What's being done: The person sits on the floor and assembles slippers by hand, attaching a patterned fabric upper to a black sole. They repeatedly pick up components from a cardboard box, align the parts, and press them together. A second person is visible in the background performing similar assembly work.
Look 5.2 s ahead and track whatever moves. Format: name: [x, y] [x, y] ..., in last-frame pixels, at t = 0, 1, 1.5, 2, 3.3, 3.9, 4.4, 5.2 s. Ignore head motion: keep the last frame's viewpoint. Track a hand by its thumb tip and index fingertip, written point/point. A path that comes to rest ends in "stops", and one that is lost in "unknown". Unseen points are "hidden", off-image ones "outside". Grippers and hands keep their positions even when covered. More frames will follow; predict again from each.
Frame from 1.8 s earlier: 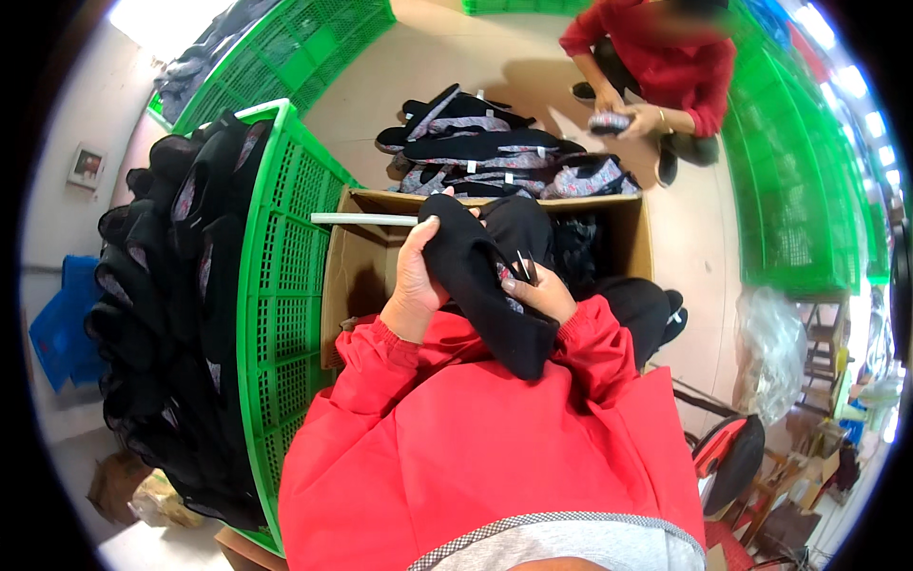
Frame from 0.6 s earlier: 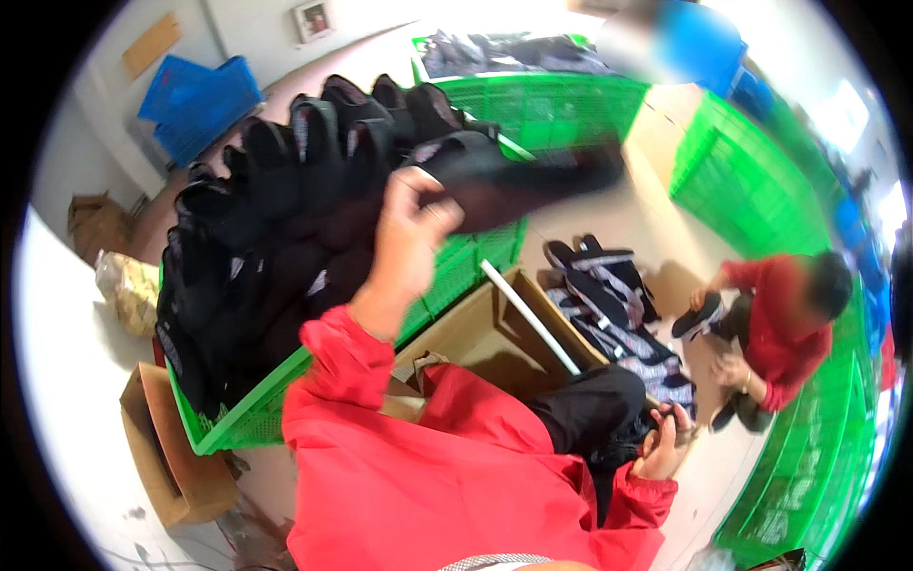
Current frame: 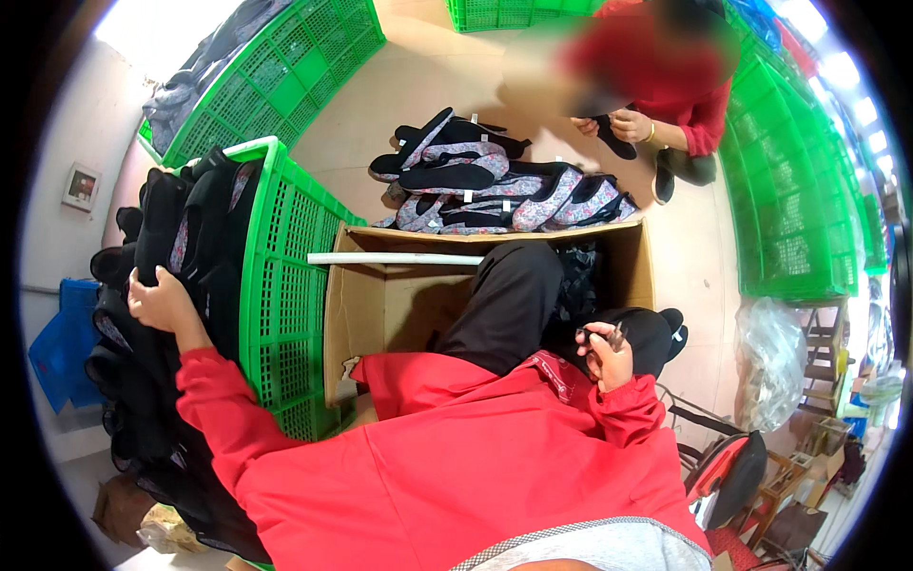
floral-patterned slipper with black sole: [445, 177] [442, 188] [444, 173] [445, 178] [500, 343] [506, 362] [496, 350] [492, 344]
small black thread snips: [611, 337] [530, 342] [526, 343] [537, 343] [581, 341] [571, 347] stops
left hand: [154, 269]/[136, 270] [437, 188]/[439, 197] [430, 192]/[427, 197] [447, 177]/[452, 182] [493, 386]/[487, 373] [543, 350]/[553, 329] [540, 352]/[541, 342] [534, 347]/[536, 344]
right hand: [594, 336]/[590, 327] [525, 339]/[517, 337] [529, 329]/[519, 328] [531, 339]/[521, 337] [562, 344]/[558, 339] [552, 348]/[548, 341] stops

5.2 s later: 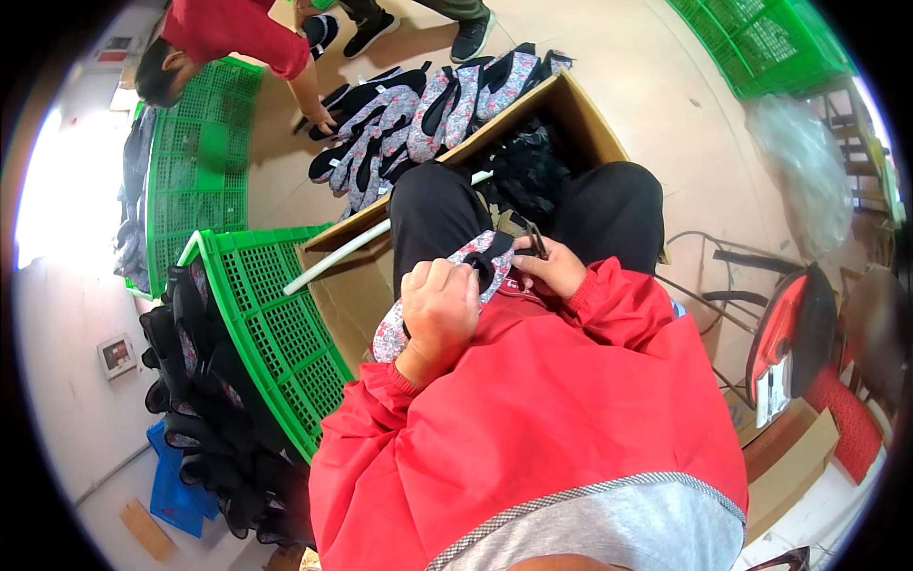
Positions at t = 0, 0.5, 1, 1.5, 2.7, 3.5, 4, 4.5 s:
floral-patterned slipper with black sole: [442, 288] [439, 292] [442, 295] [432, 299] [436, 297] [461, 290] [453, 295] [463, 289]
small black thread snips: [536, 246] [542, 238] [550, 235] [518, 276] [527, 279] [542, 244] [526, 234] [530, 223]
left hand: [471, 277]/[469, 273] [478, 278]/[470, 274] [474, 274]/[469, 273] [477, 279]/[472, 277] [469, 271]/[463, 273] [480, 261]/[476, 258] [473, 267]/[467, 249] [499, 248]/[489, 243]
right hand: [516, 258]/[509, 250] [522, 257]/[517, 248] [530, 250]/[523, 241] [522, 267]/[520, 270] [526, 270]/[524, 270] [517, 258]/[514, 250] [501, 242]/[497, 237] [515, 224]/[507, 212]

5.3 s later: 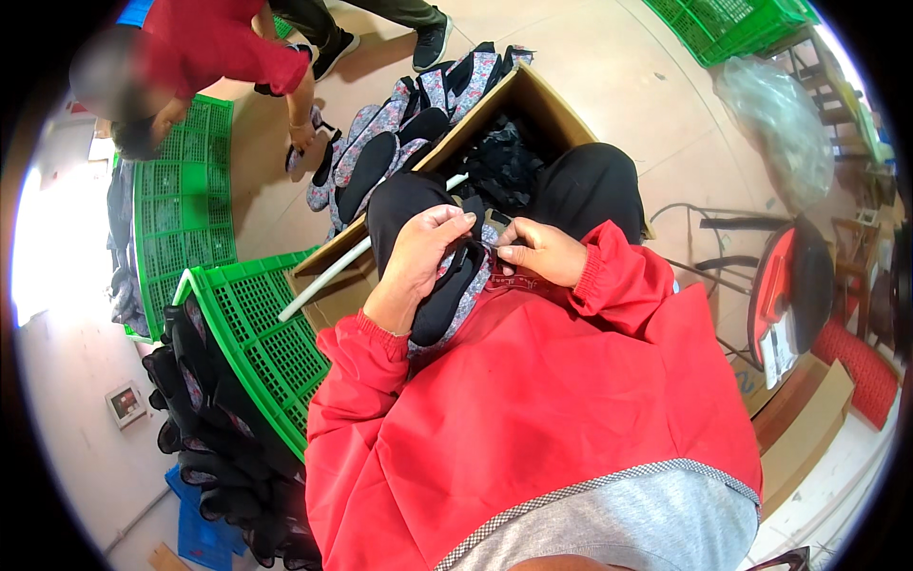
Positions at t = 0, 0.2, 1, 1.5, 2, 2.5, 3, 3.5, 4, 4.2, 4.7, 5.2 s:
left hand: [470, 218]/[468, 221] [469, 214]/[470, 216] [475, 210]/[477, 213] [483, 207]/[481, 214] [483, 207]/[484, 212] [486, 208]/[486, 213] [487, 210]/[487, 213] [464, 199]/[467, 188] [470, 254]/[478, 239] [470, 251]/[474, 236] [471, 247]/[467, 235] [478, 260]/[480, 254]
right hand: [500, 251]/[505, 254] [499, 248]/[504, 252] [498, 247]/[503, 247] [496, 241]/[501, 244] [495, 242]/[501, 244] [494, 241]/[500, 243] [493, 241]/[501, 244] [510, 240]/[509, 243] [505, 265]/[500, 254] [498, 270]/[497, 254] [506, 251]/[502, 246] [503, 248]/[506, 245]

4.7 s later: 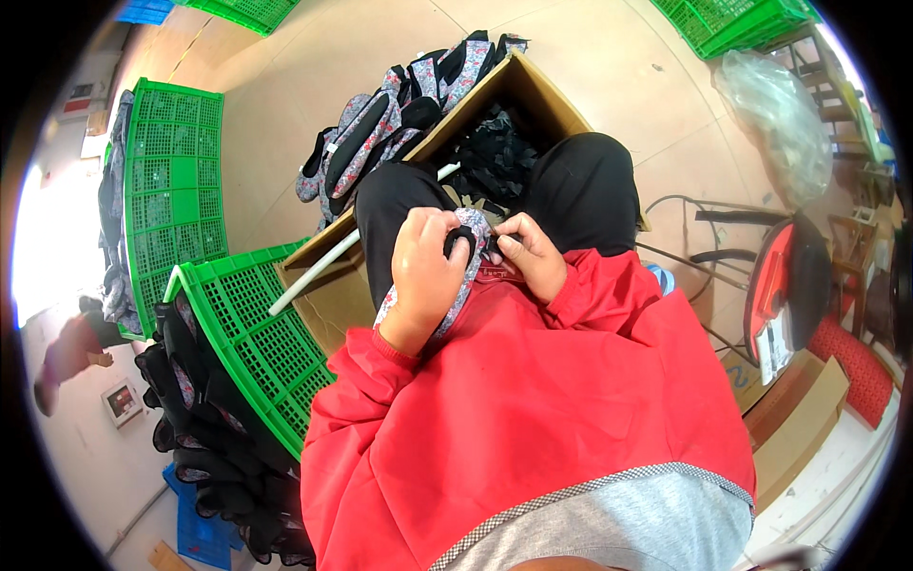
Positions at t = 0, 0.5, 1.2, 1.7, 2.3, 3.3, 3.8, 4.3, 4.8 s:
floral-patterned slipper with black sole: [445, 278] [440, 270] [438, 269] [437, 268] [434, 270] [444, 270] [436, 250] [445, 279] [481, 332]
small black thread snips: [495, 243] [488, 235] [489, 232] [489, 232] [492, 223] [497, 201] [474, 166] [485, 201] [486, 258]
left hand: [461, 239]/[457, 226] [468, 252]/[470, 246] [471, 256]/[474, 249] [475, 256]/[476, 251] [464, 245]/[464, 243] [461, 236]/[462, 224] [433, 189]/[429, 167] [438, 235]/[434, 211] [456, 321]/[484, 314]
right hand: [497, 243]/[493, 237] [494, 239]/[497, 237] [491, 238]/[495, 233] [492, 235]/[498, 231] [488, 225]/[491, 221] [488, 218]/[486, 198] [463, 183]/[460, 145] [493, 222]/[473, 206] [486, 292]/[460, 269]

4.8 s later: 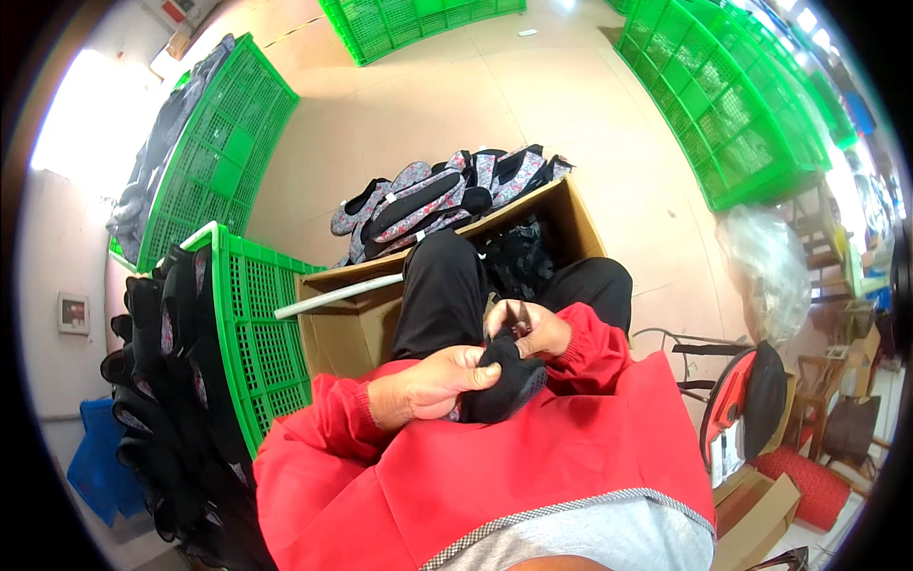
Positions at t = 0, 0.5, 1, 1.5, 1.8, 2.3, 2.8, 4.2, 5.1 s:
floral-patterned slipper with black sole: [499, 380] [430, 279] [456, 269] [453, 272] [455, 275] [454, 276] [453, 274] [476, 344] [459, 363]
small black thread snips: [516, 325] [520, 283] [549, 274] [544, 278] [545, 283] [544, 286] [532, 283] [508, 336] [475, 347]
left hand: [490, 360]/[509, 364] [358, 261]/[377, 236] [367, 270]/[364, 263] [446, 281]/[440, 271] [419, 263]/[405, 251] [344, 283]/[340, 281] [452, 293]/[447, 270] [485, 319]/[494, 319] [425, 364]/[418, 359]
right hand: [509, 351]/[492, 329] [496, 299]/[491, 277] [505, 291]/[525, 256] [502, 297]/[520, 263] [502, 301]/[518, 269] [504, 299]/[517, 273] [503, 297]/[506, 274] [498, 360]/[492, 334] [467, 363]/[465, 338]

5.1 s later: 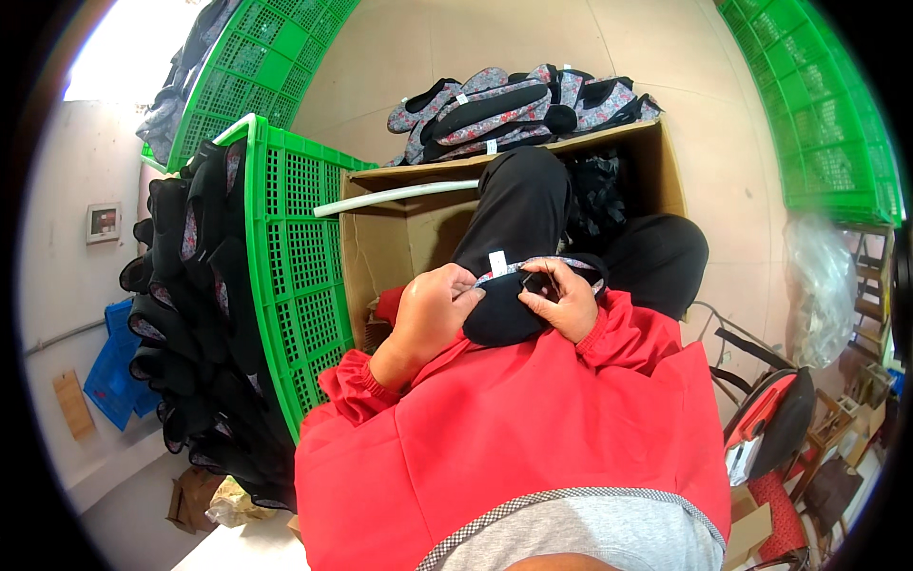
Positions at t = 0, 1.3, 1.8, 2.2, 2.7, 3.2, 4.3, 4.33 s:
small black thread snips: [536, 284] [532, 280] [535, 280] [533, 282] [536, 280] [511, 278] [528, 298] [533, 297]
left hand: [479, 294]/[471, 287] [472, 296]/[470, 289] [478, 295]/[472, 291] [479, 301]/[473, 300] [478, 282]/[475, 293] [475, 271]/[473, 283] [417, 261]/[416, 265] [419, 264]/[420, 265]
right hand: [523, 300]/[527, 272] [528, 284]/[521, 267] [527, 288]/[523, 271] [526, 291]/[520, 273] [529, 287]/[524, 270] [516, 285]/[523, 267] [517, 325]/[509, 294] [521, 328]/[514, 298]

